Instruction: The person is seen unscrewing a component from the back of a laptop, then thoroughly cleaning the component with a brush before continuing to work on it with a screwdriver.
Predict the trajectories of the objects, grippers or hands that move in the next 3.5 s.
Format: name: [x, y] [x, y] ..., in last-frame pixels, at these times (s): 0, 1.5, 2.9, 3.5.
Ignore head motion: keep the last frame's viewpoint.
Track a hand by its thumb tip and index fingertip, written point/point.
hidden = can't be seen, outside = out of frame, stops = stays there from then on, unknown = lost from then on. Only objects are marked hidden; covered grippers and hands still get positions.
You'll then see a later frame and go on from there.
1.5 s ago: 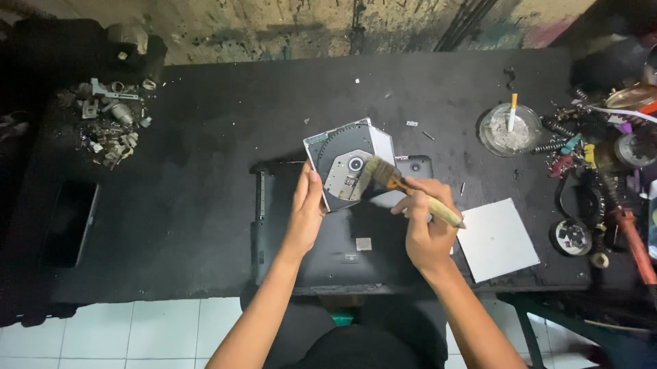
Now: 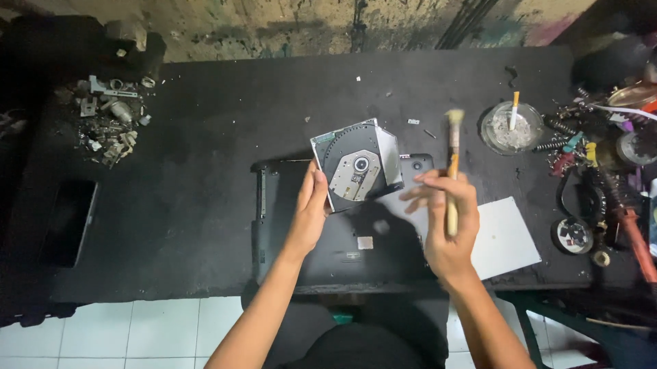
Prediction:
wooden-handled paintbrush: [453, 171] [412, 196] [396, 204] [397, 205]
right hand: [442, 193]/[428, 181] [373, 181]/[390, 175] [356, 198]/[365, 190] [361, 196]/[368, 188]

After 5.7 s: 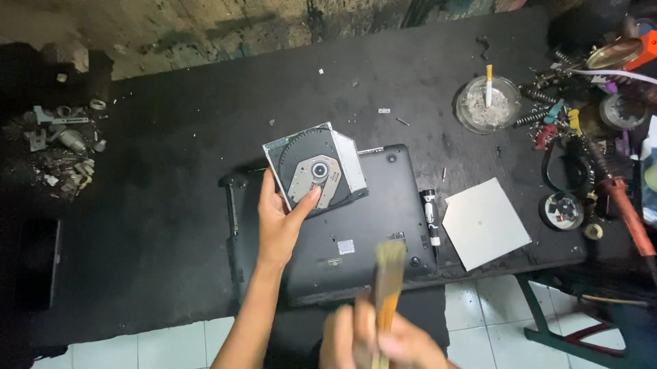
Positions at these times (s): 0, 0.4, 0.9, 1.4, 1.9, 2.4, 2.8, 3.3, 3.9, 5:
open laptop optical drive: [315, 171] [316, 168] [320, 170] [321, 170] [325, 171] [321, 178] [321, 172] [324, 170] [316, 179] [274, 170]
wooden-handled paintbrush: [386, 307] [512, 233] [506, 207] [493, 198] stops
left hand: [317, 189]/[296, 157] [318, 190]/[299, 160] [321, 192]/[303, 161] [321, 193]/[303, 162] [324, 194]/[308, 161] [324, 193]/[303, 164] [322, 194]/[306, 165] [325, 194]/[309, 162] [321, 191]/[295, 163] [273, 188]/[263, 161]
right hand: [379, 335]/[371, 347] [502, 237]/[482, 243] [489, 209]/[505, 225] [458, 282]/[475, 283] [413, 302]/[416, 297] stops

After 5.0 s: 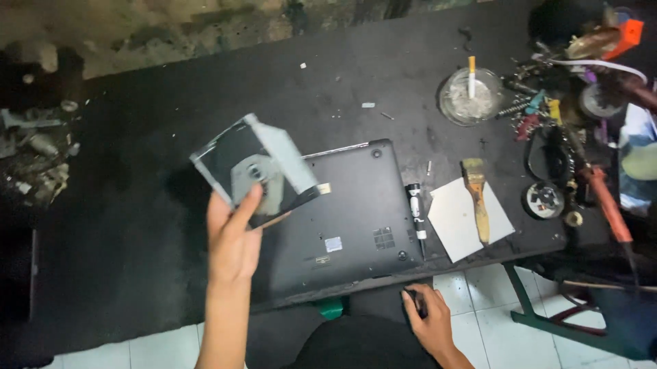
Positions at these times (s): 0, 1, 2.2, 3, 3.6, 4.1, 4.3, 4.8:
open laptop optical drive: [257, 171] [290, 210] [311, 211] [311, 210] [317, 210] [309, 216] stops
black and white screwdriver: [417, 215] [417, 215] [417, 215] [438, 207] [559, 273] [512, 227] [544, 204] [480, 159]
left hand: [256, 189]/[245, 162] [292, 223]/[278, 200] [309, 224]/[300, 203] [309, 222]/[302, 202] [313, 221]/[300, 200] [308, 229]/[286, 200] [310, 231]/[287, 195] [315, 219]/[284, 197]
right hand: [404, 297]/[405, 292] [441, 270]/[437, 274] [446, 182]/[450, 171] [436, 192]/[437, 169] [565, 285]/[554, 255] [491, 207]/[567, 226] [533, 194]/[601, 198] [458, 155]/[487, 135]

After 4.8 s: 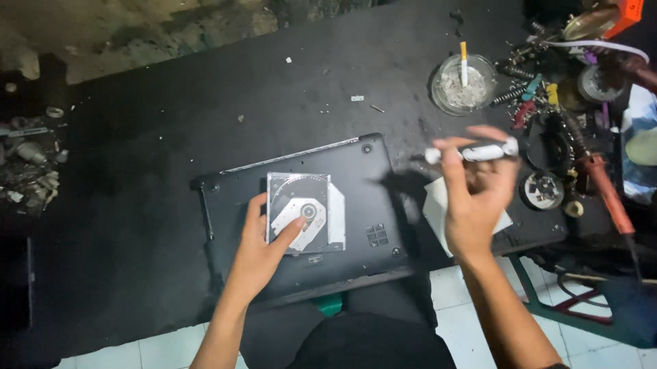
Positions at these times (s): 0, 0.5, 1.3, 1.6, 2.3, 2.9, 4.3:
open laptop optical drive: [304, 212] [311, 208] [317, 204] [317, 204] [317, 204] [317, 204] [328, 210]
black and white screwdriver: [470, 153] [355, 102] [359, 99] [358, 99] [458, 159] [430, 229] [372, 196]
left hand: [304, 220]/[274, 197] [306, 216]/[276, 183] [298, 228]/[272, 177] [289, 146]/[286, 133] [268, 151]/[271, 146] [329, 241]/[280, 175] [335, 255]/[323, 196]
right hand: [448, 149]/[477, 127] [341, 101]/[348, 104] [346, 101]/[354, 103] [345, 99]/[351, 100] [442, 152]/[453, 140] [403, 234]/[411, 218] [355, 203]/[363, 194]

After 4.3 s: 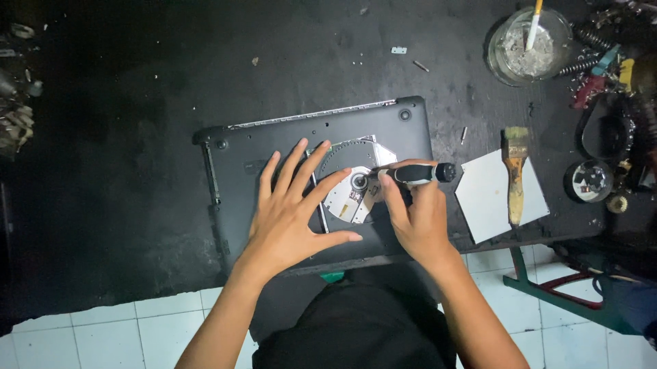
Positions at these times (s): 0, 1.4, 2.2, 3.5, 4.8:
black and white screwdriver: [411, 174] [407, 183] [417, 178] [367, 224] [384, 210]
right hand: [387, 181]/[397, 170] [383, 190]/[390, 181] [388, 186]/[398, 180] [347, 230]/[362, 216] [357, 210]/[367, 210]

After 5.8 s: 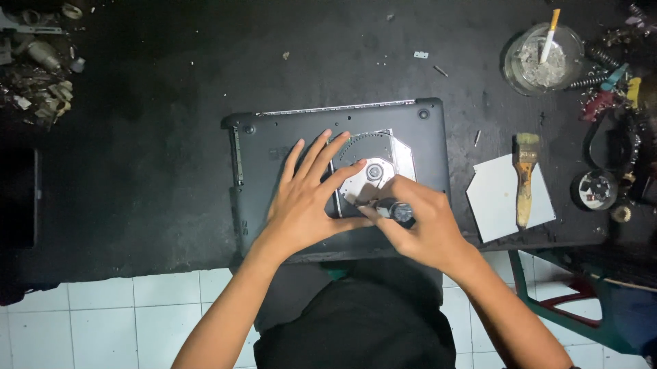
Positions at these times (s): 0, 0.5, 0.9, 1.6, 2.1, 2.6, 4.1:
black and white screwdriver: [387, 207] [392, 203] [391, 200] [460, 201] [449, 201] stops
left hand: [372, 221]/[368, 164] [369, 222]/[368, 164] [369, 220]/[368, 163] [371, 222]/[379, 185] [375, 227]/[380, 178] [377, 226]/[381, 183] [374, 229]/[375, 202]
right hand: [369, 209]/[372, 198] [371, 205]/[379, 202] [369, 203]/[378, 202] [434, 191]/[445, 187] [421, 191]/[432, 189] stops

